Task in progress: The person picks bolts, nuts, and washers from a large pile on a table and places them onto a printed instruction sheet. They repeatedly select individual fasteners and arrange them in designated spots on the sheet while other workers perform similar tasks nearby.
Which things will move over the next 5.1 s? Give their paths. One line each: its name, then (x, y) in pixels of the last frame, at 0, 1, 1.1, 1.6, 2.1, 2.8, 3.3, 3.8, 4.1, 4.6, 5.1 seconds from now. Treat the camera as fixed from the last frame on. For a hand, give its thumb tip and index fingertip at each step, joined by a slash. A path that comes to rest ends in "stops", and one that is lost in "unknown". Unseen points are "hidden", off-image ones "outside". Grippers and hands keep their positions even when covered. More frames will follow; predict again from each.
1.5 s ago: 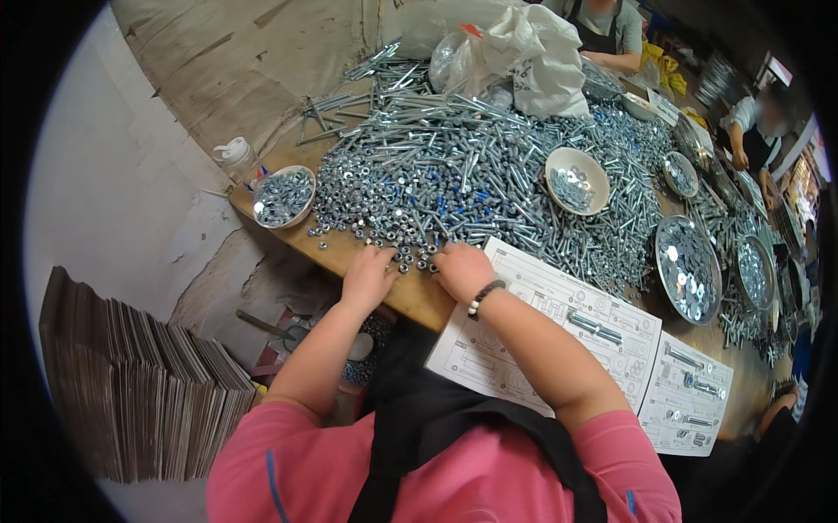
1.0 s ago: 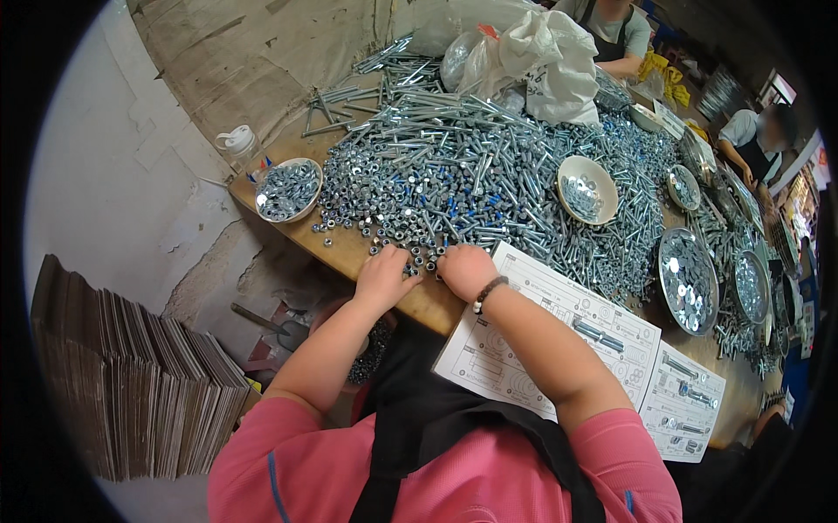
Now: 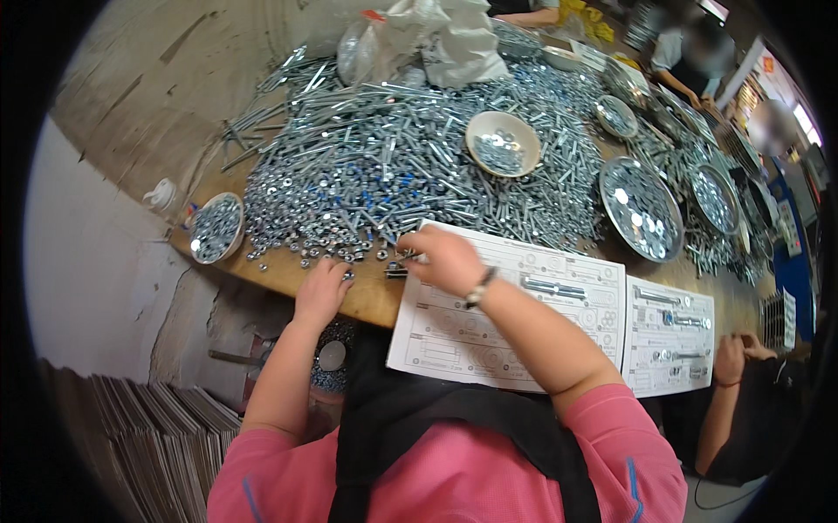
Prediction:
steel hex nut: (414, 256) (535, 261) stops
steel hex nut: (348, 275) (466, 327) (467, 326) (474, 325) stops
pair of steel hex nuts: hidden (457, 327) (456, 327) (526, 356) stops
bunch of short blue-tipped bolts: hidden hidden hidden hidden hidden hidden hidden hidden (384, 198) (383, 196) (421, 223)
left hand: (350, 282)/(347, 268) (456, 334)/(460, 318) (453, 333)/(457, 317) (516, 364)/(522, 351) (425, 300)/(419, 262) (418, 284)/(404, 249) (363, 213)/(381, 201) (356, 207)/(357, 202) (373, 206)/(378, 200) (371, 211)/(371, 210) (363, 213)/(357, 208)
right hand: (414, 262)/(406, 250) (609, 331)/(610, 315) (609, 336)/(611, 321) (607, 332)/(613, 319) (609, 338)/(612, 328) (572, 310)/(573, 298) (424, 231)/(419, 219) (392, 211)/(388, 206) (394, 213)/(393, 210) (402, 212)/(396, 209) (396, 206)/(396, 204)

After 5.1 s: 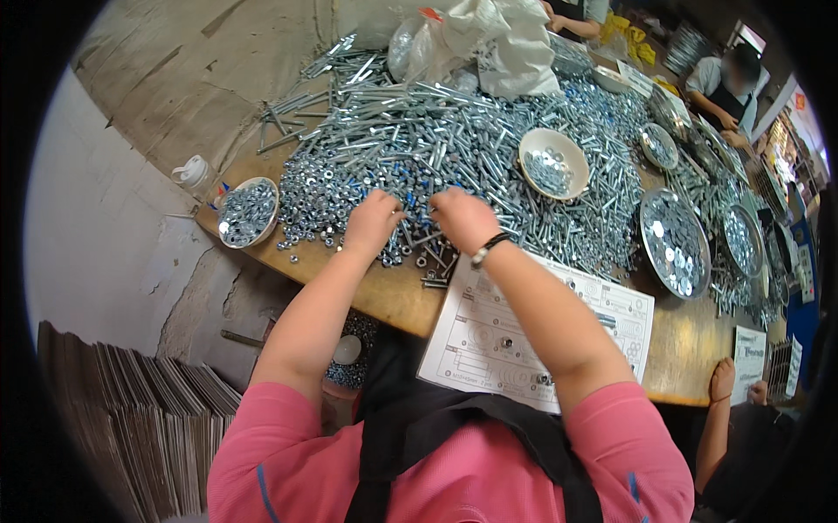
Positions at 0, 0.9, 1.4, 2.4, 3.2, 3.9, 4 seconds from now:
bunch of short blue-tipped bolts: (460, 234) (532, 299) (532, 300) (537, 299) stops
left hand: (401, 217)/(396, 211) (522, 301)/(520, 286) (524, 313)/(533, 291) (530, 309)/(540, 288) (476, 222)/(475, 191) (389, 119)/(389, 118) (386, 121)/(385, 119)
right hand: (438, 214)/(437, 212) (540, 305)/(552, 298) (550, 309)/(551, 311) (553, 314)/(552, 315) (569, 329)/(567, 316) (558, 338)/(559, 325) (554, 337)/(555, 324)

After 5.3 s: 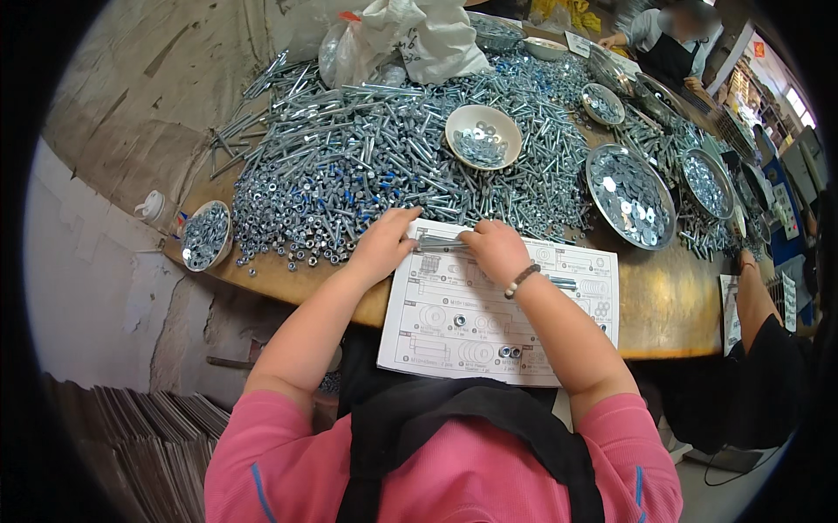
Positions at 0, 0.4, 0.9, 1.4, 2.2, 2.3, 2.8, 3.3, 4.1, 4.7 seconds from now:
long steel hex bolt: (441, 241) (467, 247) (474, 247) (464, 245) stops
long steel hex bolt: (448, 248) (541, 229) (538, 331) (544, 331) stops
flat steel washer: hidden hidden hidden hidden hidden hidden hidden (476, 132) (551, 246) (542, 253)
flat steel washer: hidden hidden hidden hidden hidden hidden hidden (476, 132) (528, 243) (481, 322)
flat steel washer: hidden hidden hidden hidden hidden hidden hidden (476, 132) (525, 242) (476, 320)
left hand: (412, 243)/(418, 213) (424, 241)/(430, 233) (448, 259)/(454, 239) (491, 329)/(497, 322) (515, 259)/(516, 248) (516, 248)/(518, 232) (462, 160)/(475, 156) (471, 138)/(479, 135) (516, 255)/(523, 230) (481, 327)/(475, 321)
right hand: (473, 248)/(467, 240) (546, 247)/(547, 233) (549, 336)/(547, 326) (587, 333)/(588, 332) (587, 316)/(589, 309) (585, 314)/(586, 308) (567, 299)/(567, 292) (557, 290)/(558, 284) (557, 243)/(553, 237) (542, 250)/(542, 239)

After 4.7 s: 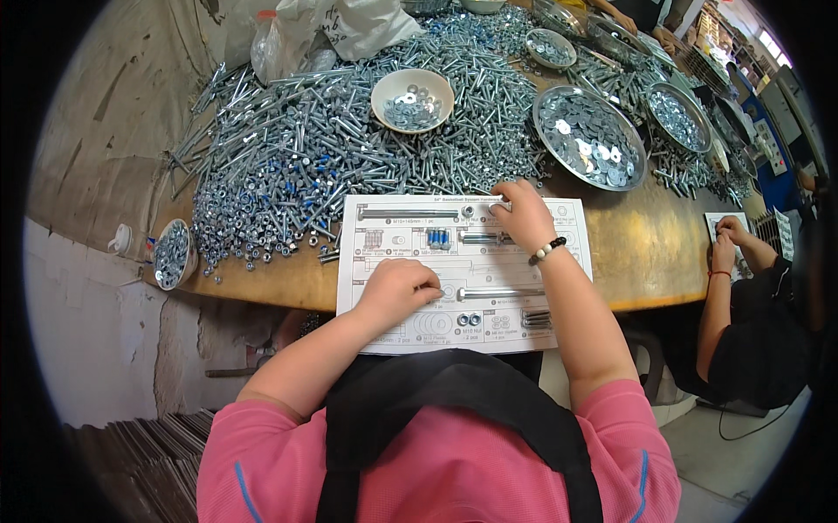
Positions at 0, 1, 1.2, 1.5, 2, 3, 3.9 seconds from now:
handful of large washers: hidden hidden hidden hidden hidden (589, 155) (606, 140)
left hand: (438, 296)/(431, 291) (421, 301)/(433, 297) (421, 299)/(432, 294) (407, 280)/(417, 272) (389, 276)/(397, 267) (391, 276)/(399, 269) (385, 279)/(395, 272)
right hand: (497, 206)/(496, 195) (464, 298)/(460, 297) (470, 293)/(464, 290) (505, 242)/(487, 234) (490, 234)/(476, 228) (589, 176)/(588, 153) (613, 129)/(610, 126)

